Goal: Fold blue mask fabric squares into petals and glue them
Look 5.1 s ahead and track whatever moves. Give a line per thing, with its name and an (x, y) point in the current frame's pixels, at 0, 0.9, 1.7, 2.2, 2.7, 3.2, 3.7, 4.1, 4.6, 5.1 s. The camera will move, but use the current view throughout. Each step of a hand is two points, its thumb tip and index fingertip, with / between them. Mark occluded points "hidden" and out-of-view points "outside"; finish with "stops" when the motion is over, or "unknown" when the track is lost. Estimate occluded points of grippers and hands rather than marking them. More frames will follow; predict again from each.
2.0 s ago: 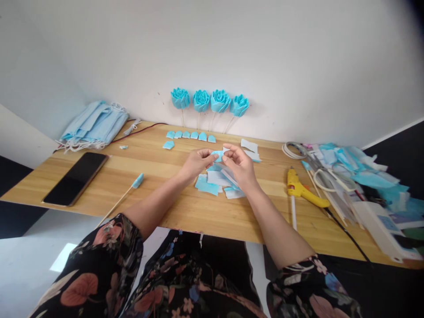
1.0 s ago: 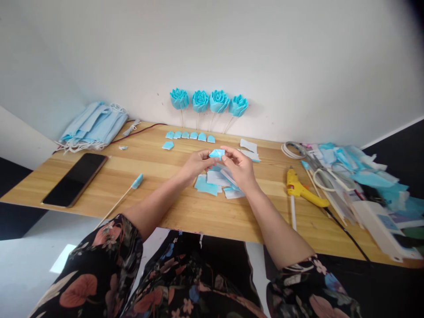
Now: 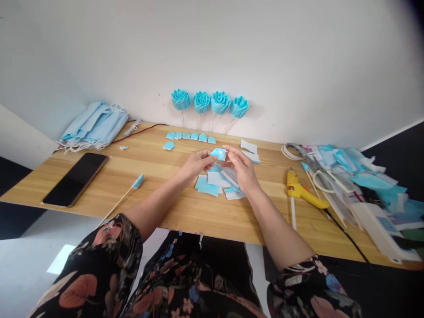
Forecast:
left hand: (218, 158)/(212, 163) (219, 160)/(214, 163) (219, 160)/(214, 164) (219, 152)/(213, 160) (223, 160)/(215, 165) (222, 155)/(215, 162) (222, 161)/(214, 165) (225, 163)/(214, 167) (225, 164)/(214, 169) (225, 167)/(215, 172)
right hand: (227, 153)/(222, 147) (222, 158)/(219, 147) (223, 158)/(221, 147) (221, 160)/(220, 146) (226, 155)/(223, 148) (224, 157)/(223, 147) (229, 152)/(224, 147) (224, 157)/(222, 149) stops

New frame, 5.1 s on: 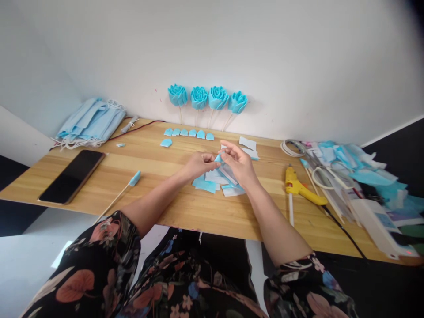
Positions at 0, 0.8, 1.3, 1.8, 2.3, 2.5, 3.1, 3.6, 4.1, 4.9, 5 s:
blue mask fabric square: (219, 157) (224, 157) (225, 157) (225, 154) (221, 148) (221, 146) (217, 151) (215, 153) (219, 151) stops
left hand: (223, 164)/(213, 168) (224, 165)/(220, 163) (221, 161)/(217, 163) (221, 159)/(214, 163) (218, 152)/(213, 157) (218, 151)/(213, 156) (218, 151)/(212, 155) (214, 150)/(209, 155) (223, 156)/(214, 162) (221, 162)/(213, 164) (221, 161)/(212, 164)
right hand: (221, 153)/(219, 143) (221, 153)/(220, 144) (222, 152)/(221, 143) (218, 155)/(220, 141) (232, 144)/(229, 132) (221, 153)/(224, 135) (216, 160)/(218, 138) (223, 152)/(219, 144) (225, 151)/(224, 141) (226, 148)/(223, 140) (227, 148)/(223, 140)

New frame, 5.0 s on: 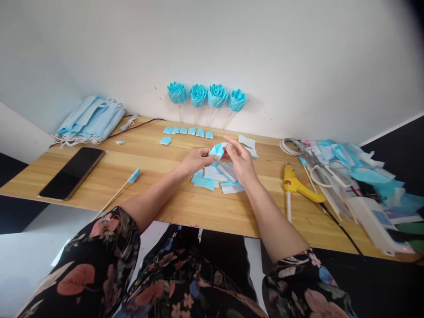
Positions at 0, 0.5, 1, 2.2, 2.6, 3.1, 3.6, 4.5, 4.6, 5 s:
blue mask fabric square: (217, 151) (218, 151) (220, 154) (213, 143) (214, 146) (216, 147) (218, 150) (221, 151) stops
left hand: (220, 159)/(211, 162) (221, 160)/(211, 163) (222, 162)/(212, 167) (217, 151)/(208, 157) (218, 153)/(209, 158) (218, 154)/(211, 159) (222, 158)/(211, 162) (219, 152)/(211, 159) (218, 151)/(210, 159) (217, 148)/(211, 161)
right hand: (225, 145)/(221, 138) (217, 153)/(217, 142) (215, 155)/(216, 140) (249, 136)/(239, 150) (237, 139)/(232, 145) (230, 143)/(223, 144) (224, 146)/(223, 155) (232, 142)/(222, 151) (231, 143)/(220, 146) (221, 150)/(222, 139)

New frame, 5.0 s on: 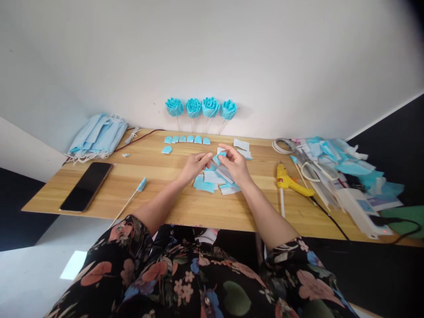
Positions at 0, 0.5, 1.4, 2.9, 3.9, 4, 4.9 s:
left hand: (214, 155)/(210, 166) (217, 163)/(211, 166) (213, 156)/(208, 162) (219, 165)/(214, 166) (217, 159)/(212, 164) (218, 161)/(212, 164) (213, 154)/(208, 162)

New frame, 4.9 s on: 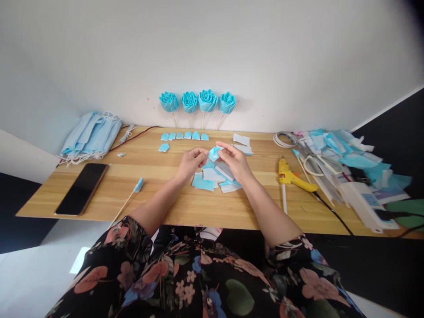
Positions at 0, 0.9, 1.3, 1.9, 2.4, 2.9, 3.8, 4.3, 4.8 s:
left hand: (211, 151)/(206, 160) (215, 159)/(207, 163) (215, 160)/(207, 163) (217, 158)/(212, 161) (213, 156)/(209, 160) (212, 157)/(207, 161) (212, 156)/(206, 161) (217, 159)/(209, 163) (217, 160)/(207, 164)

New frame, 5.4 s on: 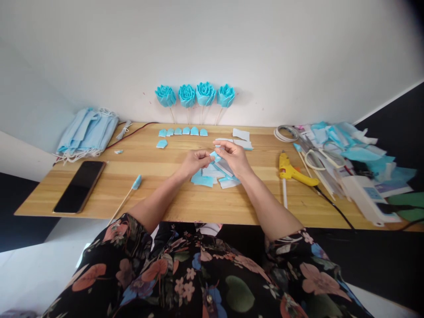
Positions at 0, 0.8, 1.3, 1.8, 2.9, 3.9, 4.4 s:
blue mask fabric square: (215, 155) (215, 150) (212, 148) (214, 154) (213, 145) (214, 144) (207, 144)
left hand: (218, 158)/(208, 164) (211, 151)/(206, 154) (216, 155)/(207, 160) (218, 161)/(208, 164) (207, 149)/(207, 143) (207, 144)/(205, 151) unknown
right hand: (215, 149)/(212, 144) (221, 142)/(214, 142) (215, 148)/(213, 141) (216, 147)/(214, 139) (221, 149)/(219, 151) (219, 145)/(221, 146) (216, 145)/(214, 147)

